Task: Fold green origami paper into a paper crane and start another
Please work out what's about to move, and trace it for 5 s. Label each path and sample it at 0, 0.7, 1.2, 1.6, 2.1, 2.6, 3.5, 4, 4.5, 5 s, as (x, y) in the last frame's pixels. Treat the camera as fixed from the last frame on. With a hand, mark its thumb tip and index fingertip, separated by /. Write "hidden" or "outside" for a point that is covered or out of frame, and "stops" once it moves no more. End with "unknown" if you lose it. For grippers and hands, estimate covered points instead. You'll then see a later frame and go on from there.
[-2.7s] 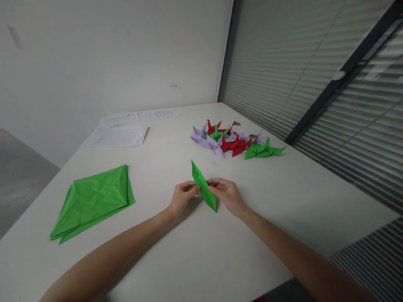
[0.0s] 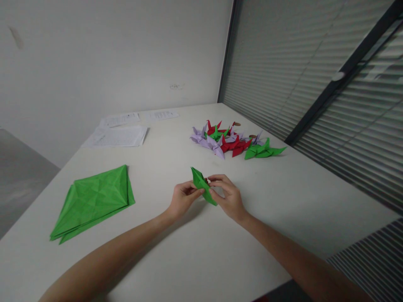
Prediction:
partly folded green paper crane: (203, 185) (204, 186) (205, 189) (203, 191) (205, 190) (204, 190) (205, 190) (205, 190) (205, 193) (204, 195)
left hand: (206, 190)/(203, 191) (205, 190)/(202, 189) (205, 190)/(203, 191) (205, 189)/(202, 192) (207, 190)/(201, 194) (206, 190)/(202, 190) (206, 190)/(203, 190) (206, 190)/(199, 180) (207, 188)/(205, 188) (206, 184)/(203, 189)
right hand: (210, 190)/(207, 187) (209, 191)/(206, 189) (208, 191)/(207, 190) (205, 193)/(204, 190) (206, 191)/(207, 190) (206, 191)/(205, 191) (206, 190)/(208, 188) (206, 188)/(210, 180) (205, 189)/(206, 191) (205, 191)/(208, 194)

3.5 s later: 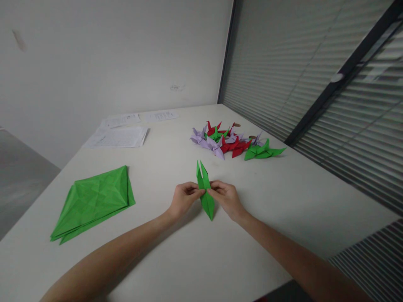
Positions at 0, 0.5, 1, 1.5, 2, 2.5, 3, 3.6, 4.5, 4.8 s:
partly folded green paper crane: (205, 190) (205, 191) (205, 193) (204, 195) (202, 200) (202, 201) (200, 200) (205, 194) stops
left hand: (206, 191)/(203, 190) (206, 190)/(199, 181) (207, 189)/(205, 188) (206, 185)/(203, 189) (201, 180)/(202, 188) (198, 178)/(195, 176) (196, 177)/(193, 174) (205, 186)/(196, 176) (208, 191)/(205, 187) (208, 191)/(204, 187)
right hand: (206, 191)/(208, 189) (206, 189)/(210, 180) (205, 189)/(206, 191) (205, 191)/(208, 194) (202, 196)/(205, 198) (200, 199)/(203, 200) (201, 198)/(202, 199) (206, 190)/(209, 193) (206, 190)/(211, 195) (205, 190)/(210, 197)

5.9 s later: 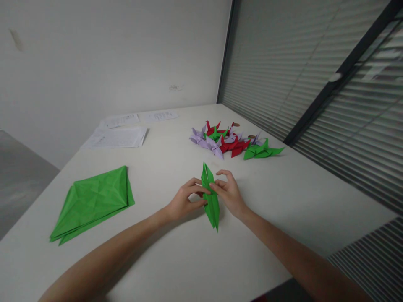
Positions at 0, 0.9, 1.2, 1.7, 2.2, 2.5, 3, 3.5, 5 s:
partly folded green paper crane: (211, 196) (208, 193) (209, 194) (207, 196) (207, 197) (206, 197) (205, 197) (204, 200) (202, 201)
left hand: (208, 201)/(212, 195) (205, 197)/(205, 188) (207, 200)/(206, 191) (204, 186)/(201, 192) (205, 187)/(202, 194) (207, 189)/(202, 193) (207, 187)/(204, 189) (203, 183)/(202, 192) (203, 183)/(199, 189)
right hand: (211, 184)/(214, 176) (213, 194)/(207, 184) (212, 194)/(208, 188) (207, 188)/(207, 193) (207, 187)/(208, 191) (207, 188)/(207, 191) (206, 188)/(208, 187) (205, 189)/(209, 192) (203, 192)/(207, 198)

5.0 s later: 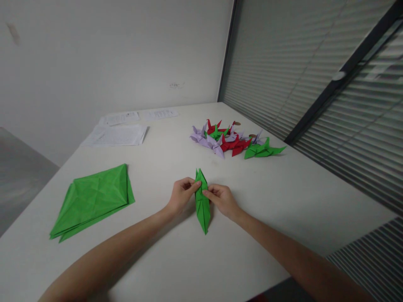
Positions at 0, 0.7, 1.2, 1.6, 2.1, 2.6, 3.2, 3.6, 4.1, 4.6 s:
partly folded green paper crane: (202, 200) (204, 195) (208, 194) (203, 185) (204, 192) (205, 177) (205, 178) (205, 177) (206, 178) (202, 183)
left hand: (203, 182)/(199, 187) (205, 188)/(201, 190) (203, 187)/(200, 184) (206, 188)/(200, 178) (200, 185)/(201, 183) (206, 191)/(202, 193) (206, 186)/(202, 185) (205, 187)/(200, 174) (208, 190)/(199, 173) (206, 188)/(205, 185)
right hand: (202, 191)/(206, 197) (204, 188)/(207, 194) (206, 186)/(212, 192) (206, 191)/(204, 188) (209, 193)/(202, 187) (209, 190)/(208, 191) (207, 186)/(210, 186) (208, 186)/(211, 186) (209, 185)/(213, 184) (204, 189)/(209, 192)

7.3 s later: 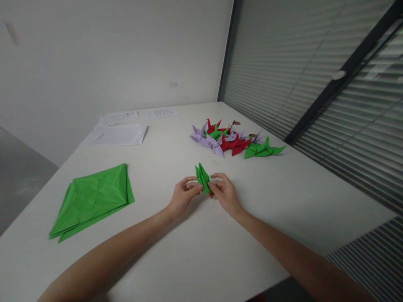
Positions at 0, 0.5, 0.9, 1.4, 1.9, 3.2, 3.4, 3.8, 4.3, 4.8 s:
partly folded green paper crane: (203, 180) (208, 179) (206, 176) (203, 178) (204, 183) (199, 188) (201, 189) (201, 194) (202, 207) (200, 207)
left hand: (203, 186)/(200, 181) (207, 190)/(205, 189) (207, 190)/(206, 187) (204, 187)/(202, 186) (205, 188)/(203, 184) (199, 183)/(198, 188) (203, 184)/(200, 189) (208, 192)/(203, 195) (208, 209)/(208, 206) (208, 206)/(209, 207)
right hand: (208, 183)/(211, 180) (209, 186)/(209, 186) (205, 190)/(207, 185) (207, 188)/(208, 189) (206, 186)/(208, 179) (200, 197)/(205, 198) (198, 200)/(204, 204) (197, 202)/(206, 211) (210, 195)/(208, 192) (212, 197)/(213, 195)

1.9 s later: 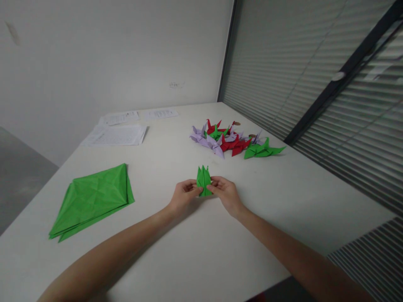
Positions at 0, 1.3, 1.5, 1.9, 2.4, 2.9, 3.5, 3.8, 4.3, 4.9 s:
partly folded green paper crane: (204, 183) (199, 189) (201, 190) (200, 194) (202, 208) (200, 207) (197, 206) (198, 206) (197, 207) (202, 197)
left hand: (205, 188)/(203, 184) (199, 183)/(198, 188) (202, 185)/(200, 189) (208, 193)/(203, 195) (208, 209)/(208, 207) (208, 206)/(209, 207) (208, 205)/(206, 207) (209, 205)/(207, 205) (208, 204)/(207, 205) (209, 198)/(206, 181)
right hand: (206, 186)/(208, 180) (200, 197)/(205, 198) (198, 200)/(204, 204) (197, 202)/(206, 211) (210, 195)/(208, 192) (212, 197)/(213, 196) (211, 199)/(211, 197) (210, 197)/(211, 198) (208, 198)/(206, 199) (209, 191)/(210, 191)

